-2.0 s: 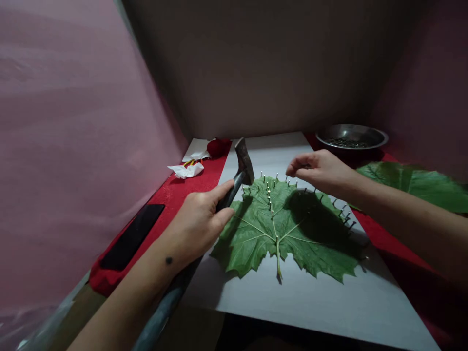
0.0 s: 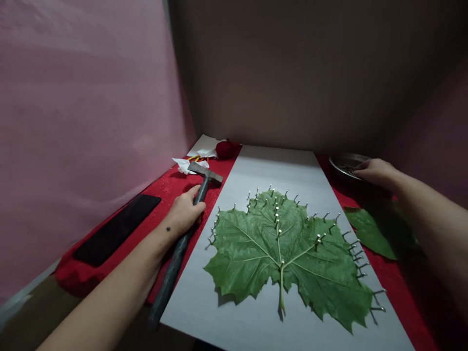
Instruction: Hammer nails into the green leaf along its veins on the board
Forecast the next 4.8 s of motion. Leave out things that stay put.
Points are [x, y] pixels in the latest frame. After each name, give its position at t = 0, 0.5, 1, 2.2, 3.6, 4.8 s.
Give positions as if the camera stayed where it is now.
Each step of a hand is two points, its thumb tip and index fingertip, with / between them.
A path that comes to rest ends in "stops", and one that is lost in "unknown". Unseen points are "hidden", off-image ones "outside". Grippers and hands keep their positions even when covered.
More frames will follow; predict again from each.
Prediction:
small steel nail: hidden hidden [309, 185] [297, 211] [268, 212] [265, 211]
left hand: [206, 205]/[207, 187] [207, 204]/[206, 187] [206, 204]/[208, 189] [203, 206]/[210, 193] stops

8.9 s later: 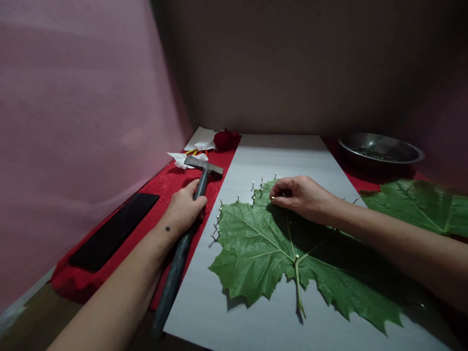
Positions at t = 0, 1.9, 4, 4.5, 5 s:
hammer with dark handle: [197, 196] [198, 196] [197, 195] [197, 196] [219, 215]
left hand: [205, 199]/[209, 182] [206, 199]/[207, 184] [207, 200]/[208, 183] [208, 200]/[209, 193] [228, 225]/[234, 179]

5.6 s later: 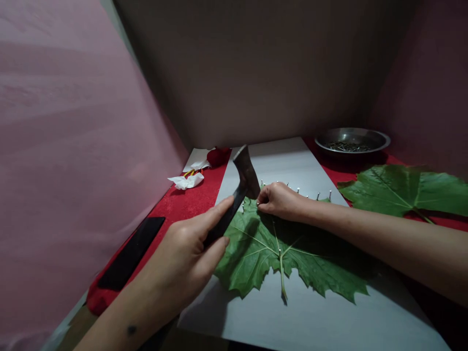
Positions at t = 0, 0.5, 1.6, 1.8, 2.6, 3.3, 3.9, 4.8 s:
hammer with dark handle: [219, 227] [222, 229] [212, 231] [215, 229] [233, 227] [225, 212] [216, 207] [191, 206]
left hand: [229, 235]/[237, 199] [230, 237]/[238, 200] [221, 240]/[229, 202] [222, 237]/[231, 202] [242, 234]/[247, 201] [241, 226]/[238, 186] [234, 219]/[227, 178] [202, 210]/[200, 190]
right hand: [264, 207]/[258, 212] [265, 208]/[259, 211] [268, 206]/[262, 206] [267, 228]/[258, 213] [263, 234]/[256, 214] [263, 235]/[256, 215] [264, 236]/[254, 216] [316, 177]/[307, 180]

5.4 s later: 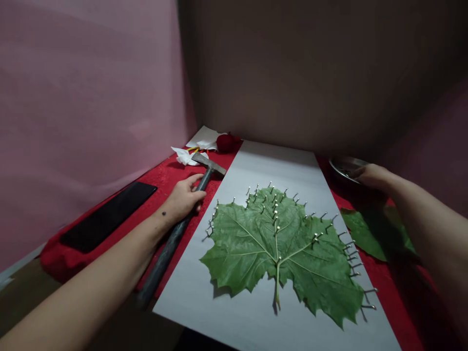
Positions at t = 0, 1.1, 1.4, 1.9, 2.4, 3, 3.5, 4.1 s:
small steel nail: hidden [373, 163] [360, 166] [355, 191] [345, 197] [328, 206] [327, 212] [301, 197]
right hand: [353, 181]/[348, 179] [370, 161]/[370, 162] [363, 167]/[359, 162] [364, 188]/[352, 188] [346, 196]/[348, 195] [339, 201]/[340, 194] [331, 204]/[334, 205] [304, 194]/[305, 195]

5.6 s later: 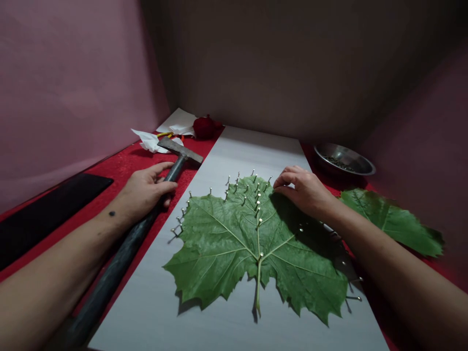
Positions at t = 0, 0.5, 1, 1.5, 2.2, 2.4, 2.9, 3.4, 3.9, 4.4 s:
hammer with dark handle: [168, 181] [169, 181] [169, 180] [169, 180] [220, 188] [244, 192] [264, 198] [259, 195] [264, 187] [264, 177]
small steel nail: [273, 191] [272, 192] [273, 192] [274, 192] [287, 191] [291, 191] [294, 194] [295, 195] [304, 197] [304, 197]
left hand: [182, 185]/[178, 163] [183, 184]/[177, 163] [186, 183]/[178, 162] [184, 186]/[182, 175] unknown
right hand: [276, 187]/[276, 193] [273, 189]/[275, 193] [271, 192]/[276, 194] [270, 194]/[276, 194] [270, 194]/[275, 197] [270, 196]/[275, 197] [271, 196]/[270, 193] [272, 197]/[269, 190] [295, 176]/[288, 174] [291, 175]/[285, 175]

